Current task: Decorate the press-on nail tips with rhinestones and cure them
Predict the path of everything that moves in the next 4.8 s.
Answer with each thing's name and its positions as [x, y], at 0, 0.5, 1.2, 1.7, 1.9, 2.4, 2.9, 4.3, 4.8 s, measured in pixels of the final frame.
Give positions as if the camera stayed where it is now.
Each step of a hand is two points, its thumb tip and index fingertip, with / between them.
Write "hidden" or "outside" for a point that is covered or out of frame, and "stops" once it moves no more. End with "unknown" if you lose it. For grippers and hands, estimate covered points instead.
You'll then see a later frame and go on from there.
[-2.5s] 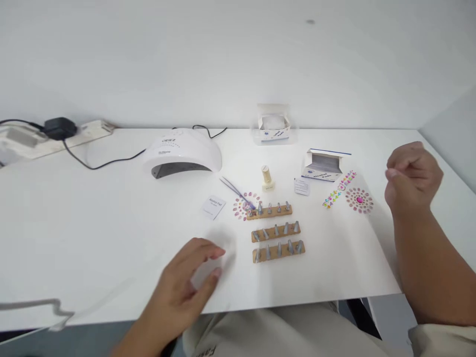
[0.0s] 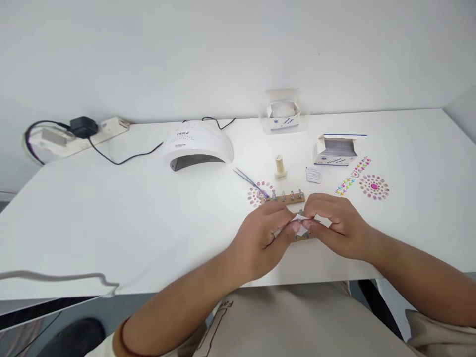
white alcohol pad packet: [299, 222] [303, 233] [318, 246] [304, 220] [302, 225] [311, 228] [311, 227] [316, 245] [320, 244]
torn strip of packet: hidden hidden [265, 250] [229, 212] stops
left hand: [297, 221]/[288, 239] [294, 231]/[289, 244] [258, 219]/[257, 240] [216, 200]/[219, 205] [267, 212]/[272, 205] [292, 227]/[303, 234] [288, 227]/[302, 235] [295, 254]/[313, 255] [299, 254]/[312, 254]
right hand: [305, 221]/[312, 232] [306, 230]/[314, 243] [333, 253]/[337, 269] [317, 211]/[321, 222] [312, 214]/[318, 224] [336, 244]/[296, 216] [322, 236]/[299, 248] [322, 237]/[314, 274] [327, 227]/[317, 278]

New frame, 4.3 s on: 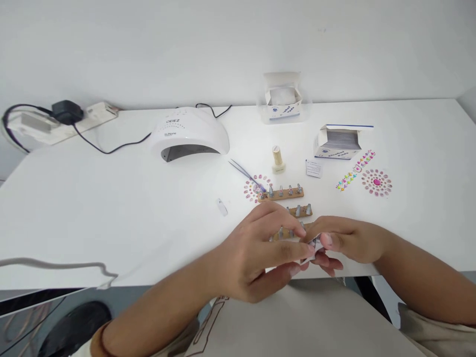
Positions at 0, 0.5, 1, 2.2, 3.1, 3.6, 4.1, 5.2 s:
white alcohol pad packet: [313, 247] [316, 246] [320, 241] [314, 243] [306, 244] [299, 239] [320, 201] [274, 89]
white alcohol wipe: hidden hidden hidden hidden hidden hidden [246, 236] [216, 224]
left hand: [290, 255]/[309, 258] [294, 255]/[308, 256] [288, 252]/[314, 263] [300, 252]/[301, 260] [292, 237]/[288, 254] [284, 233]/[280, 253] [237, 222]/[243, 236] [209, 215]/[216, 223]
right hand: [320, 238]/[309, 275] [325, 228]/[312, 280] [329, 232]/[313, 274] [308, 215]/[314, 279] [310, 235]/[313, 263] [306, 231]/[319, 242] [325, 192]/[342, 211] [313, 172]/[319, 170]

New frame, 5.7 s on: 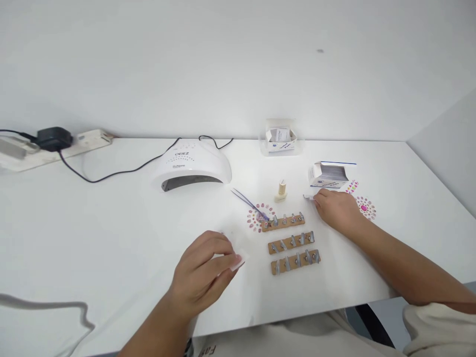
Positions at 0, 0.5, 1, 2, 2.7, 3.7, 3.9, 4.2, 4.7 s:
torn strip of packet: [225, 238] [225, 238] [225, 238] [237, 144] hidden hidden hidden hidden hidden
white alcohol wipe: [237, 265] [225, 251] [102, 265] [116, 273] [184, 254] [293, 237] [311, 234] stops
empty alcohol pad wrapper: [309, 197] [285, 125] [283, 134] stops
left hand: [231, 256]/[240, 264] [220, 249]/[226, 257] [92, 265]/[91, 277] [125, 264]/[118, 272] [178, 256]/[180, 254] [286, 245]/[279, 241] [311, 239]/[310, 232] [308, 234]/[311, 242] [311, 230]/[316, 238]
right hand: [319, 200]/[321, 205] [289, 124]/[288, 124] [234, 209]/[237, 208] [223, 159]/[229, 160] [285, 131]/[279, 129] [326, 236]/[326, 229] [315, 242]/[315, 233] [309, 240]/[313, 239] [310, 237]/[314, 240]

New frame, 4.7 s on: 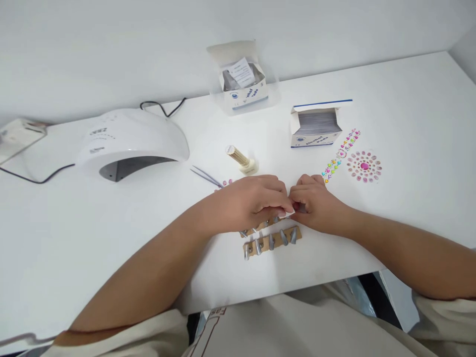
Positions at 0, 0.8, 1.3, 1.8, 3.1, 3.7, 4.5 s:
white alcohol wipe: [287, 212] [289, 212] [286, 203] [290, 209] [289, 215] [291, 205] [277, 214]
left hand: [282, 209]/[291, 217] [279, 206]/[284, 214] [277, 200]/[285, 208] [280, 206]/[285, 214] [284, 212]/[290, 221] [280, 204]/[284, 210] [268, 214]/[276, 223]
right hand: [291, 213]/[295, 216] [293, 212]/[302, 217] [291, 213]/[301, 217] [290, 213]/[300, 217] [287, 222]/[298, 214] [292, 215]/[305, 215] [293, 216]/[294, 213]

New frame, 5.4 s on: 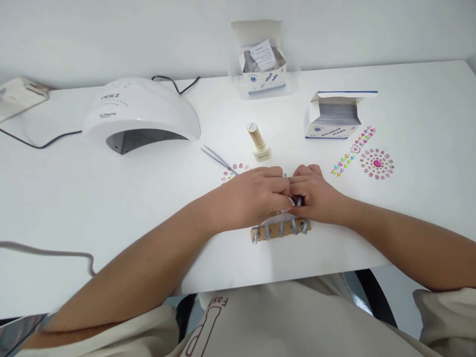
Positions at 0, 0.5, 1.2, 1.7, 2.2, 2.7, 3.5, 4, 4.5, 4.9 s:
white alcohol wipe: [290, 203] [291, 202] [293, 206] [292, 201] [274, 196] [265, 201] [245, 195] [255, 201] [271, 207] [275, 210]
wooden nail tip stand: [280, 229] [280, 229] [280, 229] [280, 229] [280, 229] [280, 229] [280, 228] [347, 209] [347, 198] [347, 198]
left hand: [284, 203]/[285, 212] [281, 197]/[283, 207] [283, 203]/[286, 213] [283, 196]/[284, 205] [265, 195]/[270, 203] [259, 198]/[265, 205] [234, 193]/[244, 202] [246, 202]/[255, 211] [265, 202]/[269, 212] [269, 205]/[276, 214]
right hand: [288, 207]/[296, 207] [289, 206]/[296, 208] [290, 206]/[297, 208] [289, 208]/[296, 207] [290, 207]/[285, 204] [298, 209]/[295, 201] [304, 229]/[303, 221] [368, 213]/[366, 204] [391, 206]/[392, 195] [282, 270]/[284, 226]

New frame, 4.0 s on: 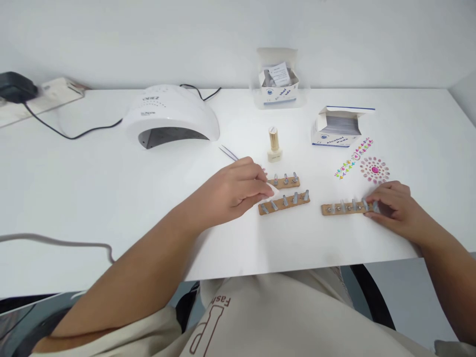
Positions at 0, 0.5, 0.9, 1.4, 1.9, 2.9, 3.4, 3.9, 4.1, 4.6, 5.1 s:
white alcohol wipe: [272, 191] [284, 198] [286, 203] [286, 203] [284, 200] [262, 181] [235, 207] hidden hidden hidden hidden
wooden nail tip stand: [348, 208] [349, 197] stops
wooden nail tip stand: [284, 202] [284, 202] [285, 204] [283, 203] [282, 201] [282, 202] [286, 211] [288, 214] [288, 214] [292, 213] [292, 214]
left hand: [265, 191]/[271, 200] [280, 193]/[283, 203] [281, 198]/[287, 207] [281, 196]/[285, 205] [279, 196]/[281, 202] [257, 183]/[262, 178] [237, 209]/[235, 210] [227, 177]/[231, 173] [255, 188]/[262, 190] [277, 200]/[279, 207] [281, 202]/[281, 207]
right hand: [367, 213]/[365, 206] [387, 206]/[388, 195] [289, 260]/[291, 220] [275, 247]/[282, 210] [273, 240]/[281, 205] [275, 244]/[281, 207] [283, 253]/[285, 215] [286, 258]/[287, 219] [287, 257]/[287, 220] stops

